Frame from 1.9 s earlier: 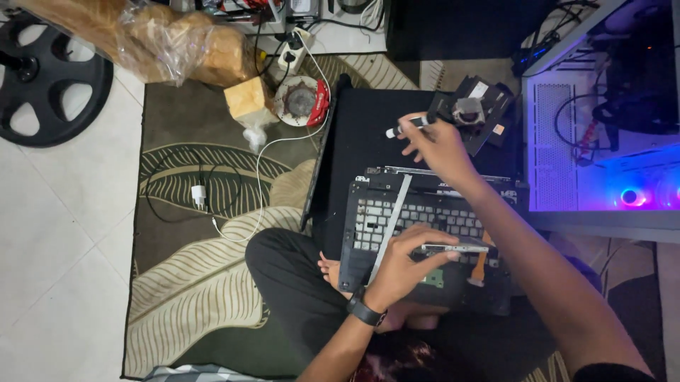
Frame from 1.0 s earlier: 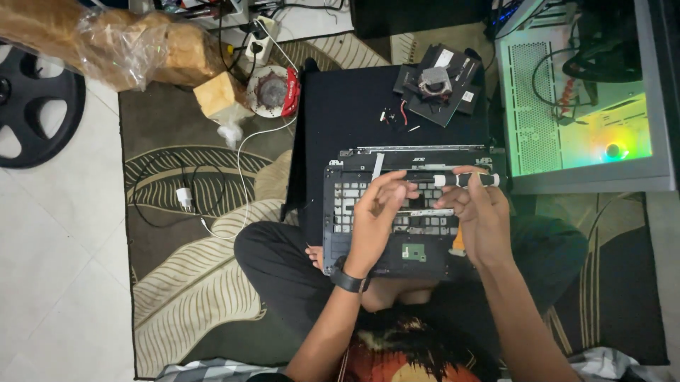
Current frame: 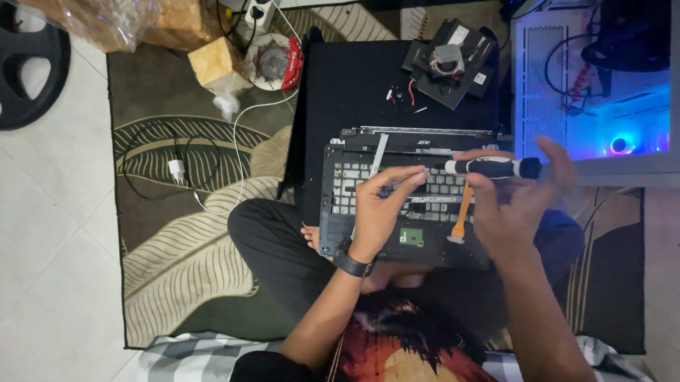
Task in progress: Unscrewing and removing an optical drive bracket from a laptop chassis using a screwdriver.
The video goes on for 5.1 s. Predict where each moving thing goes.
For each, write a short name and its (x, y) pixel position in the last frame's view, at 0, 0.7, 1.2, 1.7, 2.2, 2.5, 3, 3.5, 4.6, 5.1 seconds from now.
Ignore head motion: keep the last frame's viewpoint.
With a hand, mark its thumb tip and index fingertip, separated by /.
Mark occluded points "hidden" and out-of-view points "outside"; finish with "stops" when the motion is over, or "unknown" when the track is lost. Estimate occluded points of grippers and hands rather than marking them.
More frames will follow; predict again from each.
black and white screwdriver: (483, 168) (465, 173) (471, 174) (480, 200) (465, 197) (462, 197) (456, 201) stops
silver optical drive: (436, 199) (430, 200) (431, 201) (428, 201) (425, 199) (420, 197) stops
left hand: (422, 179)/(424, 169) (418, 176)/(421, 169) (426, 179)/(423, 156) (422, 180)/(417, 154) (418, 176)/(416, 154) (427, 205)/(427, 179) (422, 204)/(429, 192) stops
right hand: (476, 171)/(541, 146) (451, 180)/(505, 160) (449, 181)/(515, 156) (463, 209)/(515, 194) (456, 206)/(491, 191) (455, 204)/(493, 183) (437, 208)/(480, 193) (436, 210)/(485, 186) (431, 205)/(476, 172) (430, 205)/(478, 182)

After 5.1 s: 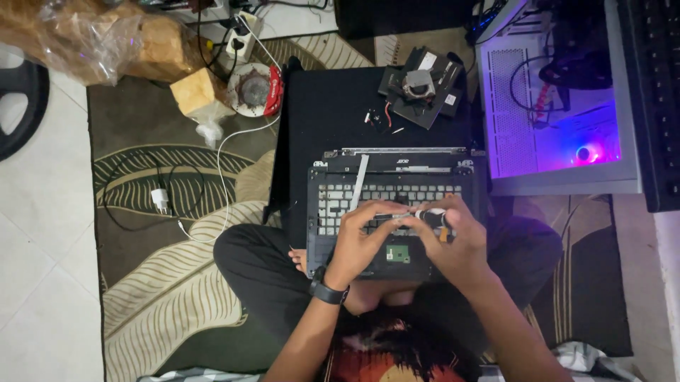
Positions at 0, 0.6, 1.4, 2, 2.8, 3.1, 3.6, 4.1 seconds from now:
black and white screwdriver: (429, 214) (433, 216) (435, 217) (437, 218) (340, 122) (313, 120) (323, 125) (323, 125)
silver optical drive: (398, 215) (399, 218) (398, 218) (398, 218) (312, 276) (290, 293) (331, 261) (369, 257)
small orange brush: (444, 231) (444, 231) (444, 231) (444, 231) (444, 231) (444, 231) (441, 218) (461, 226)
left hand: (403, 218)/(408, 208) (404, 218)/(409, 210) (403, 220)/(406, 212) (402, 220)/(406, 212) (284, 255)/(310, 246) (237, 288)/(272, 268) (279, 242)/(324, 226) (318, 232)/(359, 210)
right hand: (410, 221)/(450, 197) (428, 224)/(460, 197) (427, 220)/(459, 202) (430, 224)/(447, 213) (331, 145)/(346, 154) (321, 138)/(309, 97) (424, 233)/(445, 245) (450, 235)/(450, 235)

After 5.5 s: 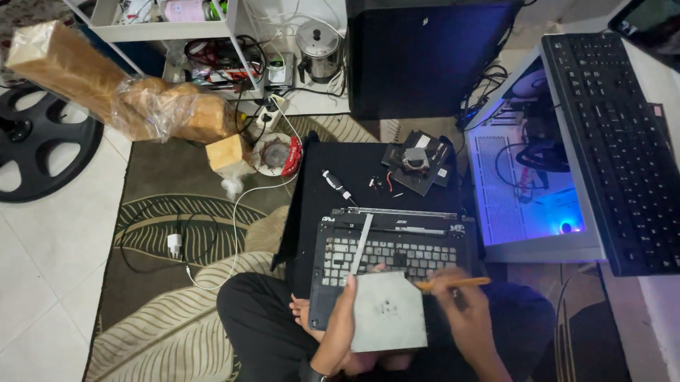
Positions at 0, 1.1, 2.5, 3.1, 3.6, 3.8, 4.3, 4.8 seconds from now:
silver optical drive: (388, 312) (392, 285) (406, 292) (395, 306) (380, 311) (385, 310) (370, 323) (367, 321)
small orange brush: (448, 283) (448, 331) (505, 291) (415, 319) (423, 305) (411, 330) (527, 281) hidden
left hand: (349, 275)/(383, 268) (366, 268)/(356, 266) (397, 284)/(394, 273) (372, 274)/(405, 253) (351, 277)/(383, 252) (353, 276)/(392, 252) (342, 282)/(380, 264) (340, 282)/(378, 264)
right hand: (438, 285)/(432, 287) (442, 331)/(428, 341) (487, 283)/(482, 281) (400, 321)/(393, 328) (414, 306)/(412, 302) (398, 329)/(391, 338) (516, 278)/(502, 272) (476, 246)/(473, 230)

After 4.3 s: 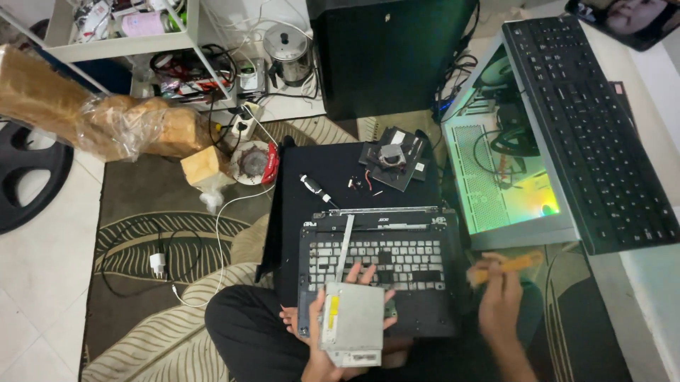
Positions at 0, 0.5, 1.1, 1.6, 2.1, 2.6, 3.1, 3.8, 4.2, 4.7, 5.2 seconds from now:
silver optical drive: (353, 324) (350, 322) (354, 313) (355, 313) (353, 316) (351, 316) (353, 318) (370, 317) (362, 311) (358, 318) (359, 304)
small orange brush: (506, 266) hidden hidden hidden hidden hidden (488, 255) (399, 310) (418, 261) (417, 261) (424, 289)
left hand: (321, 286)/(360, 263) (319, 286)/(358, 264) (322, 279)/(362, 260) (322, 281)/(364, 260) (320, 281)/(361, 262) (319, 283)/(360, 262) (318, 283)/(370, 270) (342, 284)/(384, 265) (347, 290)/(378, 260) (339, 299)/(374, 262) (334, 278)/(345, 253)
right hand: (495, 264)/(482, 259) (461, 235)/(456, 219) (457, 227)/(455, 209) (454, 239)/(452, 219) (459, 229)/(456, 210) (456, 223)/(453, 206) (493, 247)/(473, 248) (385, 312)/(377, 315) (407, 255)/(404, 264) (406, 261)/(405, 275) (410, 288)/(406, 295)

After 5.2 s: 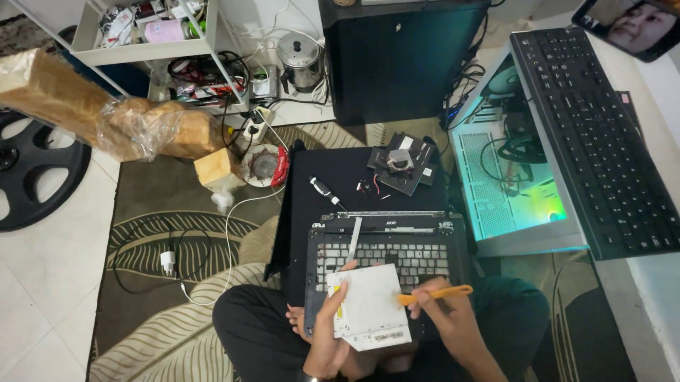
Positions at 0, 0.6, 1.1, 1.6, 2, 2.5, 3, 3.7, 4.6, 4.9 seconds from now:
silver optical drive: (369, 307) (366, 289) (376, 301) (385, 308) (386, 310) (386, 311) (372, 317) (376, 308) (343, 311) (340, 313)
small orange brush: (433, 294) (410, 338) (427, 300) (414, 284) (394, 312) (401, 314) (413, 285) (393, 307) (410, 339) (382, 355)
left hand: (345, 279)/(355, 256) (334, 286)/(337, 264) (378, 321)/(338, 282) (377, 315)/(375, 289) (373, 316)/(379, 305) (366, 305)/(355, 293) (345, 274)/(361, 254) (345, 270)/(387, 248) (307, 286)/(340, 260) (309, 294)/(331, 287)
right hand: (420, 292)/(415, 300) (402, 334)/(399, 352) (419, 302)/(408, 304) (407, 283)/(401, 286) (382, 313)/(369, 313) (391, 311)/(385, 308) (407, 282)/(397, 292) (382, 307)/(374, 307) (402, 334)/(397, 353) (358, 365)/(376, 354)

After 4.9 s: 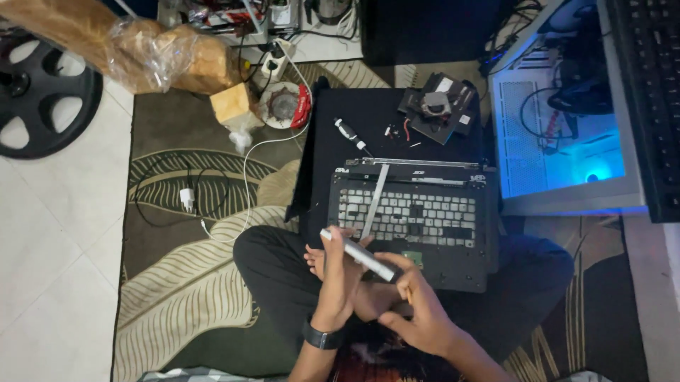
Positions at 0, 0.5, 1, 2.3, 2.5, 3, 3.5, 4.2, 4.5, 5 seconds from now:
black and white screwdriver: (352, 135) (352, 135) (352, 135) (306, 258) (303, 252) (308, 257) (304, 262) (346, 205) (381, 194) (384, 206)
silver optical drive: (361, 257) (413, 157) (401, 92) (348, 118) stops
small orange brush: (407, 298) (466, 148) (449, 84) (372, 108) (370, 116) (392, 203) (418, 215) (416, 218) (422, 235) (422, 235)
white flat ribbon cable: (372, 212) (372, 212) (372, 212) (372, 212) (372, 212) (372, 212) (425, 203) (421, 171) (452, 141) (454, 128)
left hand: (335, 235)/(356, 231) (313, 248)/(327, 234) (341, 151)/(339, 150) (304, 247)/(313, 234) (308, 245)/(325, 248) (333, 252)/(317, 262) (321, 251)/(311, 267) (369, 197)/(361, 201) (406, 187)/(390, 203) (413, 197)/(395, 217)
right hand: (383, 306)/(400, 297) (434, 153)/(446, 156) (403, 93)/(433, 86) (356, 130)/(370, 132) (363, 134)/(371, 143) (378, 217)/(393, 229) (394, 229)/(414, 239) (410, 237)/(413, 227) (430, 219)/(401, 220) (443, 219)/(439, 204)

